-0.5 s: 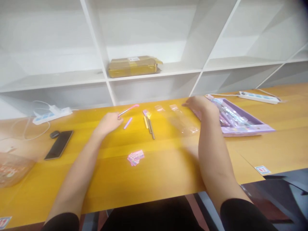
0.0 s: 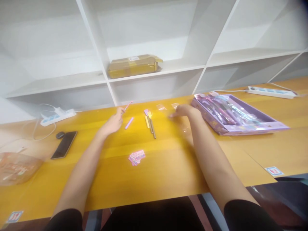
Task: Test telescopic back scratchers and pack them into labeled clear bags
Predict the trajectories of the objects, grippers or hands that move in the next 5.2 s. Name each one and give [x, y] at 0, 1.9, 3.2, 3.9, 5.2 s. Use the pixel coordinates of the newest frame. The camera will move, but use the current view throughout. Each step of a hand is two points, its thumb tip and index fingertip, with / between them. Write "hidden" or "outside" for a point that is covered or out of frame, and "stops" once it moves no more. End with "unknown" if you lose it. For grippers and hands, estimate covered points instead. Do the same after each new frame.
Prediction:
pink telescopic back scratcher: [126, 109] [129, 108] [138, 103] [134, 108] [136, 116]
clear plastic bag: [183, 119] [197, 115] [133, 102] [97, 104] [107, 108]
left hand: [120, 120]/[125, 116] [125, 118]/[128, 120] [146, 120]/[138, 124] [110, 97]/[108, 104] [114, 97]/[112, 104]
right hand: [172, 116]/[176, 112] [189, 105]/[189, 107] [130, 106]/[135, 112] [136, 109]/[140, 119] [137, 117]/[129, 118]

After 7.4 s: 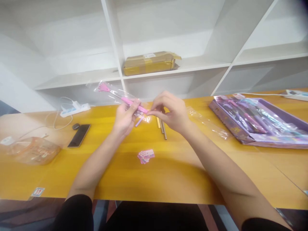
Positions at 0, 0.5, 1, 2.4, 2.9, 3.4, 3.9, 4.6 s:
pink telescopic back scratcher: [123, 99] [125, 97] [126, 92] [123, 98] [126, 96] [132, 113] [135, 124] [131, 124]
clear plastic bag: [116, 96] [122, 97] [119, 84] [110, 88] [116, 86] [128, 105] [132, 115] [130, 115]
left hand: [140, 99]/[139, 103] [141, 101]/[138, 102] [147, 109]/[146, 114] [150, 123]/[149, 129] [150, 123]/[150, 125] [127, 93]/[124, 92] [129, 94]/[124, 93] [128, 97]/[128, 97]
right hand: [146, 115]/[152, 112] [147, 120]/[147, 119] [146, 115]/[149, 117] [146, 119]/[150, 127] [147, 117]/[150, 126] [144, 132]/[148, 135] [144, 144]/[149, 143] [154, 158]/[152, 155]

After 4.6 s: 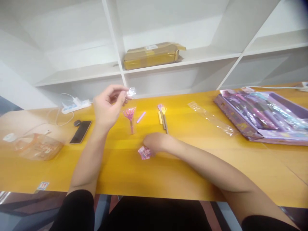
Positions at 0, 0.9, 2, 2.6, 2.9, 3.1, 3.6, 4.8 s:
pink telescopic back scratcher: [131, 121] [139, 129] [138, 130] [139, 129] [143, 128] [142, 126] [140, 124] [142, 126]
clear plastic bag: [130, 110] [140, 122] [138, 125] [139, 124] [144, 122] [144, 121] stops
pink label card: [147, 151] [143, 106] [136, 119] [138, 118] [144, 115] [147, 110] [142, 105] [145, 105]
left hand: [127, 91]/[128, 91] [139, 100]/[143, 102] [138, 99]/[141, 95] [139, 100]/[142, 92] [147, 109]/[147, 94] [150, 116]/[150, 109] [147, 109]/[148, 105] [142, 110]/[144, 106]
right hand: [155, 154]/[153, 151] [154, 106]/[152, 105] [147, 119]/[139, 114] [146, 111]/[140, 101] [153, 102]/[147, 104] [156, 99]/[149, 100] [148, 107]/[148, 110] [148, 107]/[152, 112]

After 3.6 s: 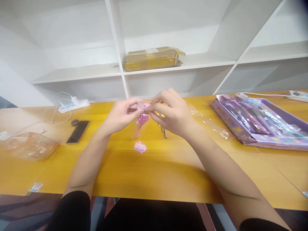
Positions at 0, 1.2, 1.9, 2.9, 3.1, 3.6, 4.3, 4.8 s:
pink telescopic back scratcher: [140, 126] [142, 128] [135, 125] [287, 88] [261, 107] hidden hidden hidden
clear plastic bag: [141, 120] [143, 121] [135, 118] [289, 73] [259, 105] hidden hidden hidden
pink label card: [144, 107] [145, 107] [134, 105] [293, 53] [257, 98] hidden hidden hidden
left hand: [148, 110]/[149, 106] [143, 111]/[144, 107] [130, 110]/[132, 108] [133, 125]/[131, 125] [135, 119]/[133, 119] [141, 120]/[140, 119] stops
right hand: [148, 109]/[149, 112] [149, 109]/[152, 114] [134, 130]/[135, 131] [281, 94]/[274, 98] [264, 113]/[263, 112] [213, 111]/[214, 109] [199, 119]/[201, 118] [210, 109]/[213, 109]

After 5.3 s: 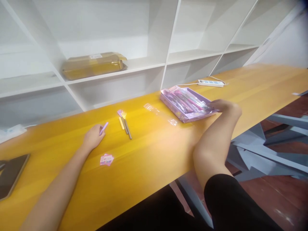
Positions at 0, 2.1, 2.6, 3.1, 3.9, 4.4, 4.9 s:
bunch of bagged back scratchers: [185, 101] hidden hidden [196, 93] [190, 93] [186, 94] [182, 94]

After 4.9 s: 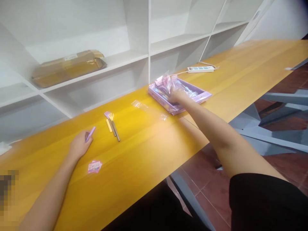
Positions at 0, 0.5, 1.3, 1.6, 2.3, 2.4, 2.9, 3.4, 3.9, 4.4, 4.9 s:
bunch of bagged back scratchers: [167, 87] [179, 79] hidden hidden [174, 83] [168, 87] [168, 92] stops
right hand: [162, 101]/[169, 88] [178, 91]/[182, 89] unknown

